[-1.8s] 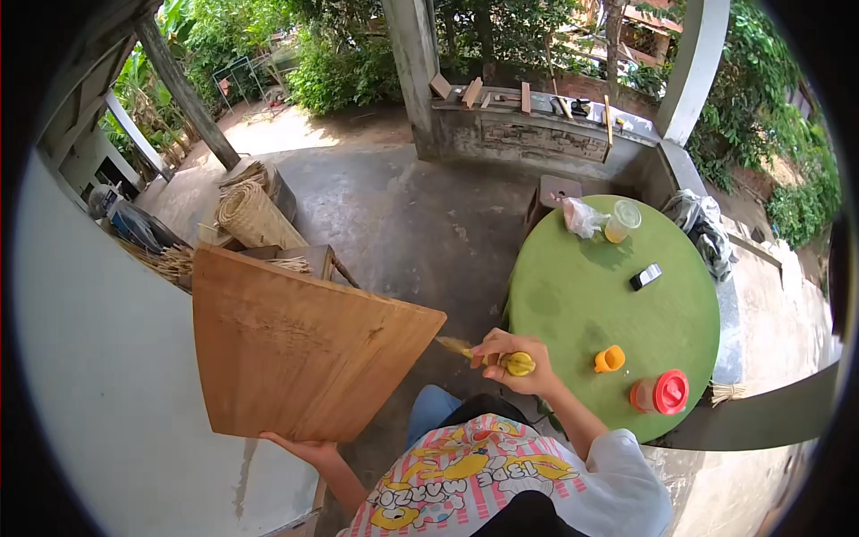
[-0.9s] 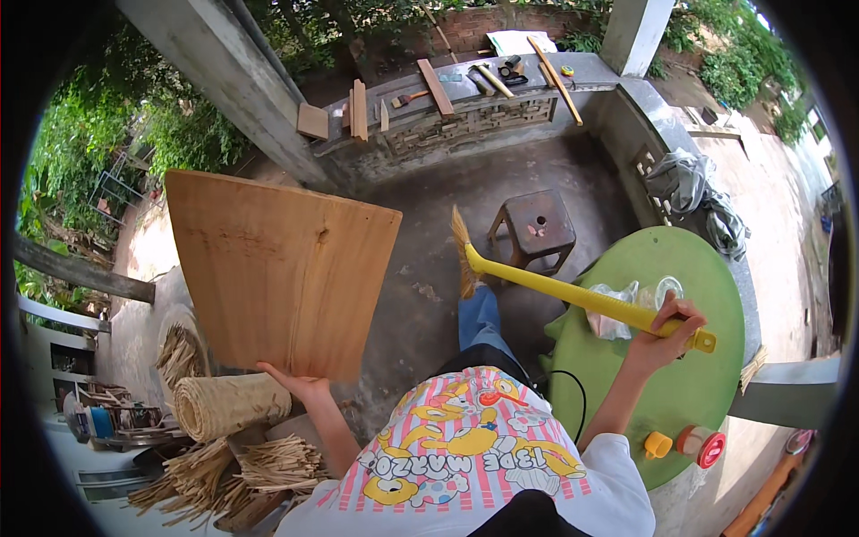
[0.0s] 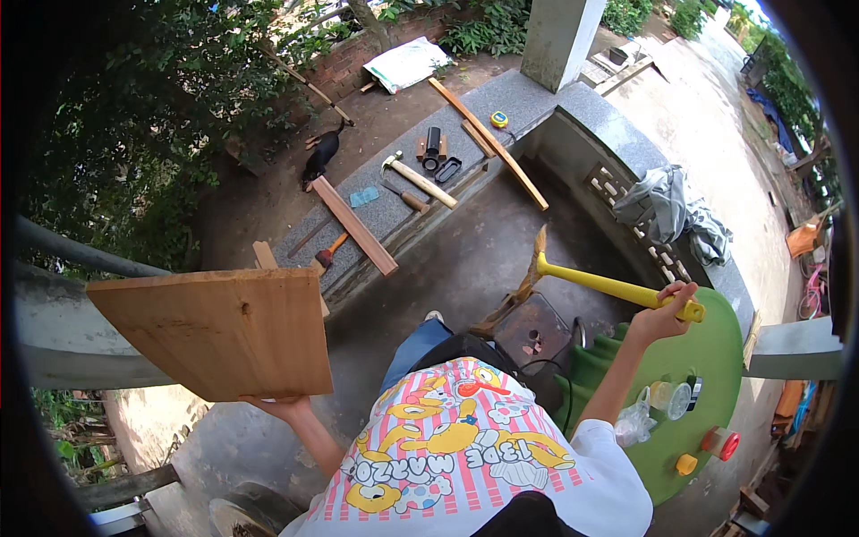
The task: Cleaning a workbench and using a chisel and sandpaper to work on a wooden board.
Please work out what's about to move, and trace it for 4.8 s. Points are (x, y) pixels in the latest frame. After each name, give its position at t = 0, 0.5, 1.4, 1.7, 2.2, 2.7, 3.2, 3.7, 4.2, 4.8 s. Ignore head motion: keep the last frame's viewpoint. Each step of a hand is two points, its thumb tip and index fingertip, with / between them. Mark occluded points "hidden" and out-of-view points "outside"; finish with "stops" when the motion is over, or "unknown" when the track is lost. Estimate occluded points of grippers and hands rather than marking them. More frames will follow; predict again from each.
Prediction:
wide wooden board: (225, 333) (233, 229) (265, 248) (342, 295) (341, 237) (386, 212) (357, 220) (353, 229) stops
yellow-handled broom: (597, 282) (593, 255) (544, 190) (535, 177) stops
left hand: (237, 397)/(252, 366) (232, 276)/(260, 262) (290, 274)/(305, 268) (326, 275)/(336, 266) (298, 290)/(302, 268) (333, 264)/(358, 273) (311, 260)/(334, 270) (311, 264)/(330, 275) (318, 265)/(330, 274) (339, 299)/(331, 306)
right hand: (695, 283)/(674, 292) (673, 234)/(661, 244) (541, 143)/(549, 159) (520, 134)/(527, 140) (474, 98)/(462, 109) (431, 184)/(441, 197) (400, 189)/(412, 204) (395, 203)/(409, 213) (399, 208)/(410, 205) (425, 234)/(426, 239)

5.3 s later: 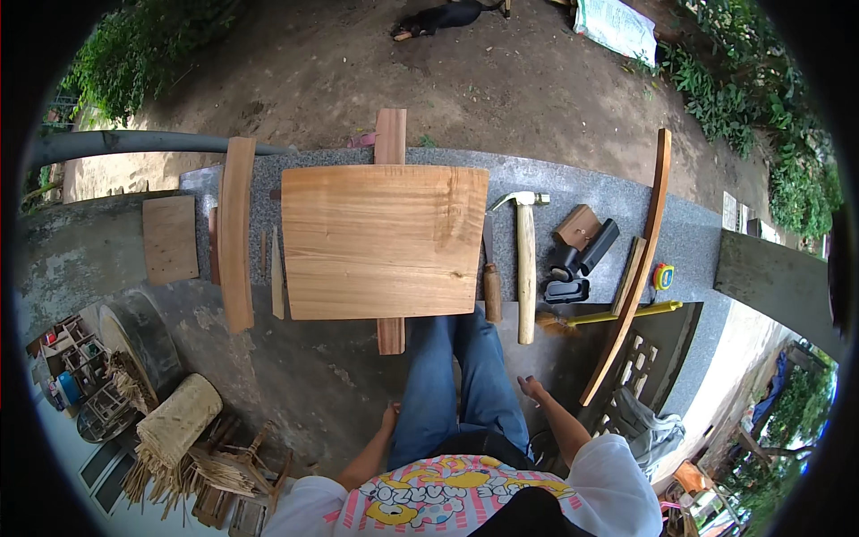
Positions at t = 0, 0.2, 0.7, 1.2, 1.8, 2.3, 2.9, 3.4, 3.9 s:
left hand: (396, 404)/(393, 402) (407, 392)/(404, 391) (417, 387)/(414, 389) (416, 382)/(412, 382) (409, 361)/(404, 359) (403, 354)/(399, 351) (431, 324)/(401, 310) (390, 296)/(381, 284) (372, 313)/(373, 308)

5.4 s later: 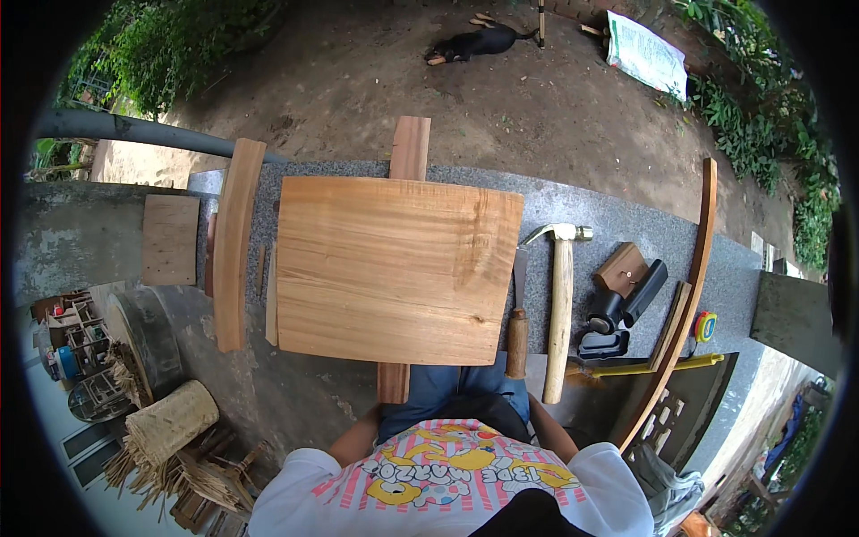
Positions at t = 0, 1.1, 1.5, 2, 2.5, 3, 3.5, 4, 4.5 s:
wide wooden board: (396, 268) (396, 268) (396, 268) (396, 268) (394, 265) (384, 300) (492, 296) (622, 263) (614, 252)
wooden-handled chisel: (518, 317) (518, 317) (518, 317) (524, 305) (528, 355) (540, 361) (564, 424) (670, 402) (667, 415)
reddish wooden plank: (409, 150) (409, 150) (409, 150) (409, 150) (409, 150) (409, 150) (409, 150) (409, 150) (440, 171)
left hand: (401, 381)/(399, 385) (386, 364)/(380, 363) (386, 353)/(386, 354) (275, 334)/(289, 319) (287, 307)/(303, 289) (300, 336)/(307, 321) (492, 481)/(471, 460) (561, 485)/(571, 447) (434, 340)/(384, 309)
right hand: (493, 384)/(497, 383) (498, 389)/(507, 365) (499, 374)/(513, 352) (506, 343)/(519, 309) (521, 383)/(530, 347) (532, 396)/(549, 365) (521, 446)/(555, 408) (575, 398)/(631, 383) (580, 403)/(636, 394)

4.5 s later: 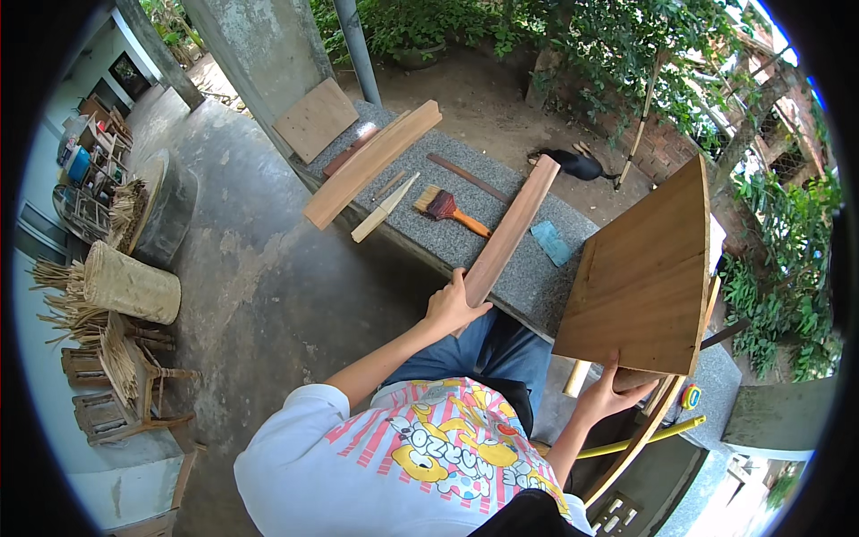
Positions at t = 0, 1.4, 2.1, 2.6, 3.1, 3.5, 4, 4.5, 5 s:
wide wooden board: (642, 282) (634, 282) (635, 281) (625, 271) (629, 275) (630, 275) (630, 273) (631, 270) (625, 266)
wooden-handled chisel: (685, 356) (676, 363) (675, 360) (665, 350) (673, 351) (670, 351) (672, 350) (669, 347) (665, 344)
reddish wooden plank: (507, 235) (385, 176) (381, 181) (385, 185) (379, 184) (381, 182) (380, 174) stops
left hand: (491, 310)/(460, 272) (347, 221)/(347, 202) (337, 215)/(353, 222) (345, 224)/(350, 225) (333, 219)/(346, 230) (317, 235)/(332, 242) (311, 221)/(327, 229) (343, 233)/(365, 240) (363, 206)/(371, 219)
right hand: (617, 352)/(656, 357) (609, 356)/(654, 365) (608, 355)/(653, 364) (597, 350)/(642, 352) (604, 351)/(649, 356) (599, 351)/(645, 355) (601, 349)/(647, 354) (598, 347)/(640, 349) (596, 346)/(640, 346)

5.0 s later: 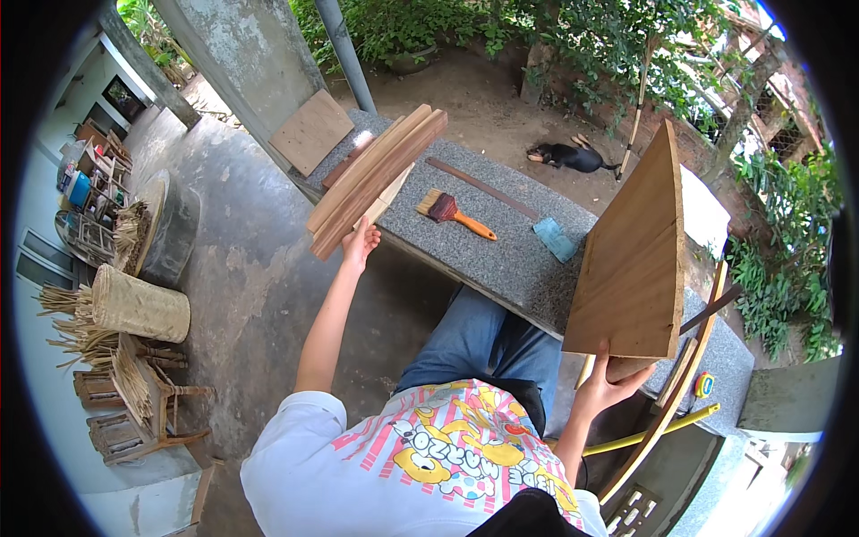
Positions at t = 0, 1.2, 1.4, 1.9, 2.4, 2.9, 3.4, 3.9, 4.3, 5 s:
wide wooden board: (631, 258) (644, 269) (642, 267) (641, 267) (642, 265) (645, 266) (644, 265) (644, 272) (642, 274) (636, 273)
wooden-handled chisel: (674, 336) (680, 339) (679, 338) (680, 336) (684, 338) (687, 338) (689, 337) (688, 349) (682, 352) (675, 353)
orange-handled paintbrush: (454, 213) (454, 213) (454, 213) (446, 209) (430, 217) (419, 223) (408, 227) (530, 188) (535, 160) (529, 140)
blue sandpaper piece: (554, 239) (531, 225) (481, 192) (466, 185) (446, 196) (436, 201) stops
thin rusty metal strip: (485, 187) (485, 187) (485, 187) (490, 189) (466, 202) (447, 206) (464, 197) stops
left hand: (365, 215)/(374, 227) (518, 212)/(510, 210) (467, 181)/(459, 174) (512, 216)/(508, 194) (467, 241)/(473, 219) (431, 249)/(439, 232) (412, 232)/(426, 220) (531, 180)/(531, 177) (531, 157)/(534, 155) (526, 139)/(528, 137)
right hand: (605, 342)/(649, 339) (613, 344)/(650, 344) (611, 344)/(649, 343) (611, 343)/(650, 342) (613, 346)/(656, 344) (614, 345)/(655, 343) (614, 345)/(656, 344) (610, 354)/(656, 357) (604, 356)/(648, 360) (600, 358)/(643, 359)

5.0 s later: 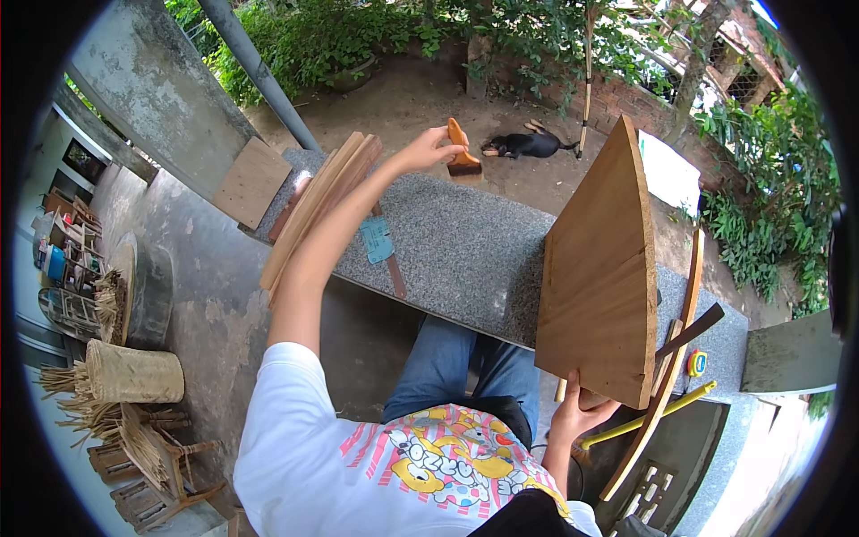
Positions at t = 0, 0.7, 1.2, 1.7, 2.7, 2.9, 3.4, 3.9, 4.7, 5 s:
wide wooden board: (600, 278) (600, 279) (586, 267) (571, 263) (576, 263) (579, 264) (573, 261) (561, 259) (449, 301) (442, 295)
wooden-handled chisel: (654, 357) (654, 362) (641, 346) (628, 338) (632, 346) (634, 347) (630, 345) (613, 344) (402, 342) (418, 336)
orange-handled paintbrush: (462, 152) (425, 134) (374, 249) (326, 238) (352, 244) (329, 226) (348, 225) (343, 229) (343, 267) (343, 267)
blue sandpaper piece: (376, 239) (376, 239) (376, 239) (352, 229) (360, 219) (363, 222) (363, 229) (363, 229) hidden hidden
thin rusty metal strip: (388, 255) (388, 255) (388, 255) (347, 232) (352, 234) (352, 234) (352, 234) (352, 234) hidden hidden
left hand: (461, 149)/(464, 145) (419, 128)/(418, 123) (362, 233)/(362, 230) (318, 224)/(315, 221) (339, 236)/(340, 236) (312, 228)/(312, 226) (341, 241)/(350, 228) (319, 260)/(342, 240) (357, 307)/(372, 296) (349, 298)/(364, 289)
right hand: (571, 375)/(619, 367) (570, 377)/(613, 372) (565, 366)/(614, 354) (555, 364)/(597, 353) (559, 365)/(603, 354) (561, 365)/(605, 354) (556, 366)/(600, 355) (541, 369)/(585, 360) (439, 382)/(442, 350) (436, 391)/(452, 353)

